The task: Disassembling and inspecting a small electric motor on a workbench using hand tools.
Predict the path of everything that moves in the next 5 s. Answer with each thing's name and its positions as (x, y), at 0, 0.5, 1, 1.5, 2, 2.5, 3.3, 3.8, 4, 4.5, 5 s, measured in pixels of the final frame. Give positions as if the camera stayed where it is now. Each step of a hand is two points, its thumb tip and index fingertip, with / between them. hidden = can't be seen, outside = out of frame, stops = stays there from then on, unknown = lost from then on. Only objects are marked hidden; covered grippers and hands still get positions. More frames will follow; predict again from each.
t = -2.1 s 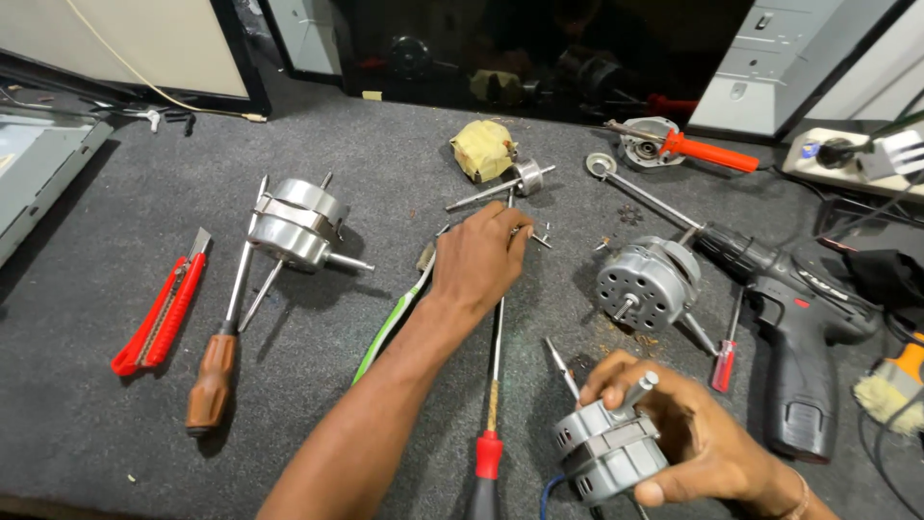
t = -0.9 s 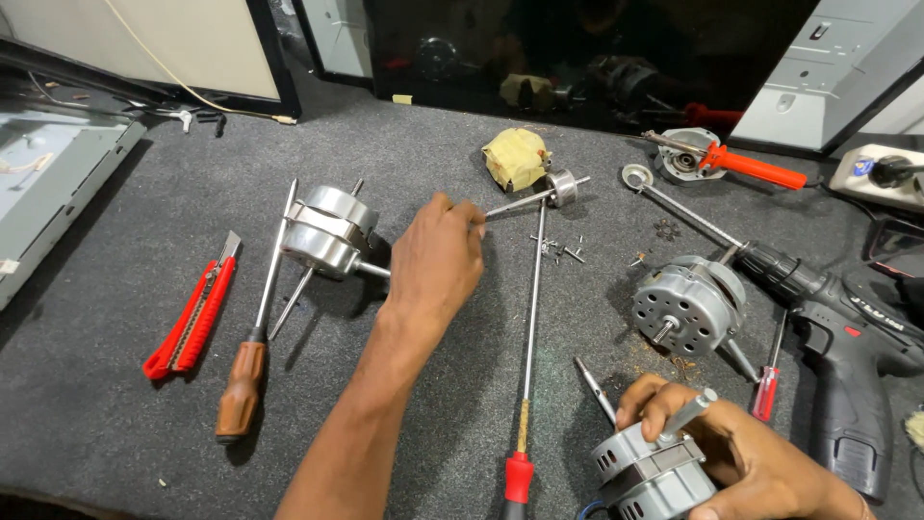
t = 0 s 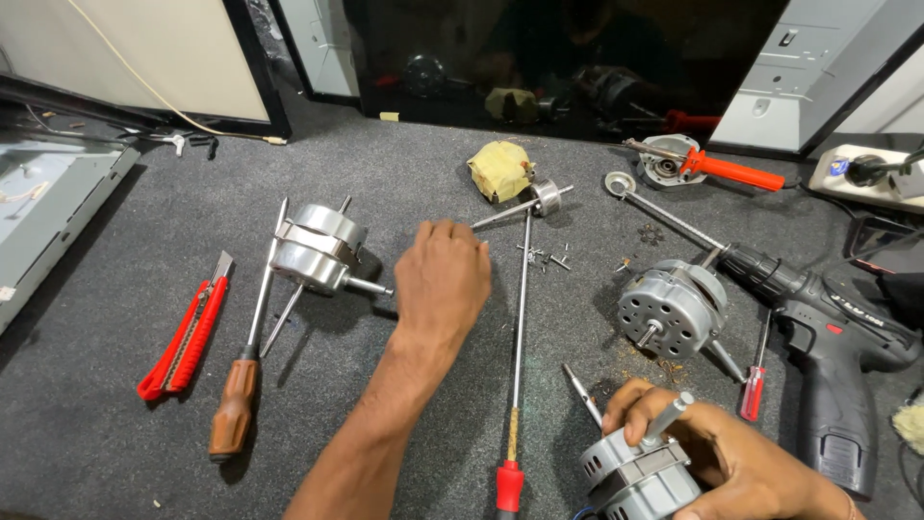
long screwdriver with red and black handle: (514, 416) (514, 416) (515, 415) (490, 414) (494, 415) (494, 415) (494, 415) (494, 415) (494, 415) (494, 415) (469, 414)
left hand: (489, 245)/(470, 246) (564, 278)/(548, 280) (532, 286)/(532, 260) (515, 274)/(513, 250) (522, 267)/(525, 258) (507, 258)/(506, 244) (522, 247)/(519, 247) (536, 270)/(527, 257) (536, 279)/(524, 253) (508, 280)/(502, 258) (494, 277)/(495, 268)

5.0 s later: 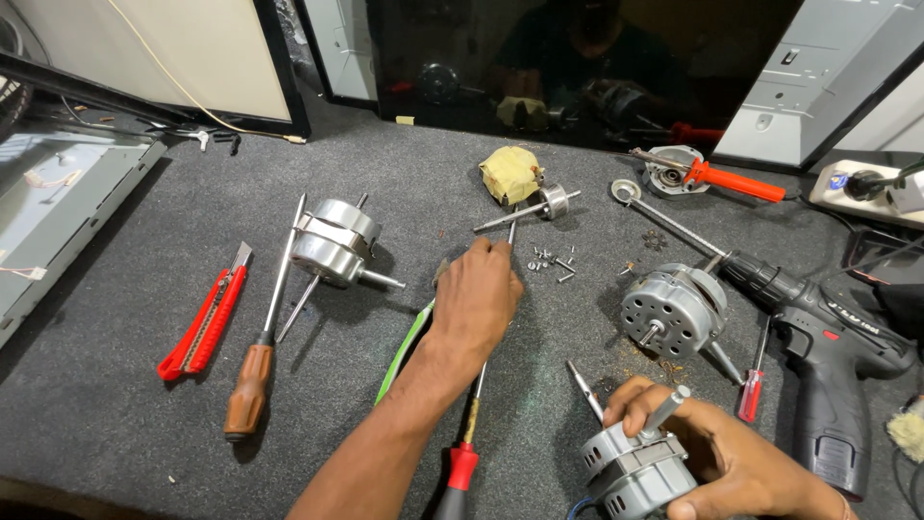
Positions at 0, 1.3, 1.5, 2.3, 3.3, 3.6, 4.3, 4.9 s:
silver fan motor with blue and black wires: (638, 468) (637, 468) (637, 467) (637, 468) (639, 463) (654, 460) (639, 439) (637, 443)
long screwdriver with red and black handle: (475, 403) (455, 395) (456, 404) stops
green and white toothbrush: (413, 332) hidden hidden (435, 330) (451, 349) stops
left hand: (501, 276)/(502, 267) (501, 254)/(486, 264) (459, 241)/(457, 247) (463, 256)/(449, 277) (532, 250)/(520, 255) (634, 421)/(644, 380) (627, 493)/(616, 392) (628, 487)/(629, 384)
right hand: (678, 510)/(630, 438) (676, 510)/(628, 438) (678, 514)/(627, 435) (680, 516)/(631, 436) (681, 503)/(638, 422) (711, 482)/(660, 407) (672, 488)/(648, 411) (676, 491)/(655, 413)

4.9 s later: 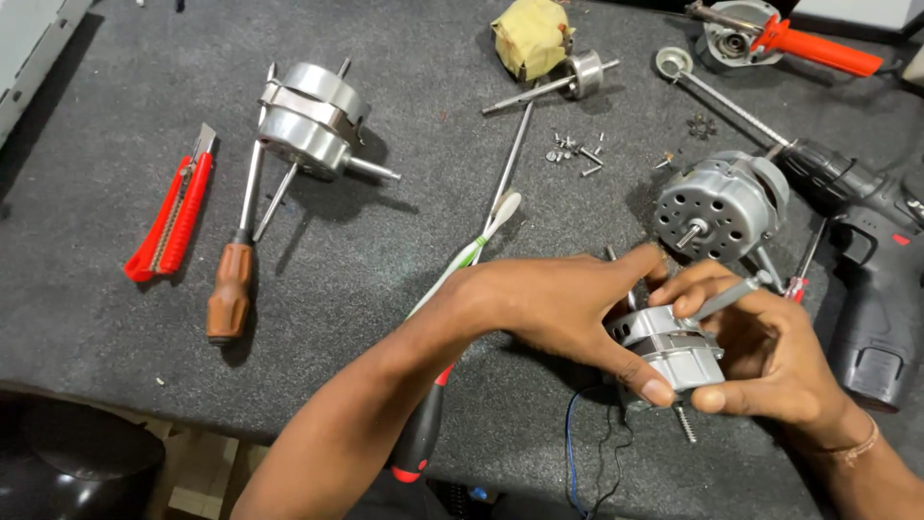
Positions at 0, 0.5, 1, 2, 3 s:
silver fan motor with blue and black wires: (664, 354) (668, 357) (665, 354) (664, 351) (666, 299)
left hand: (660, 403)/(660, 292) (667, 411)/(645, 305) (667, 413)/(644, 305) (668, 439)/(655, 322) (657, 366)/(668, 311)
right hand: (702, 403)/(684, 322) (703, 402)/(682, 324) (701, 401)/(680, 323) (690, 390)/(669, 307) (799, 273)/(681, 252)

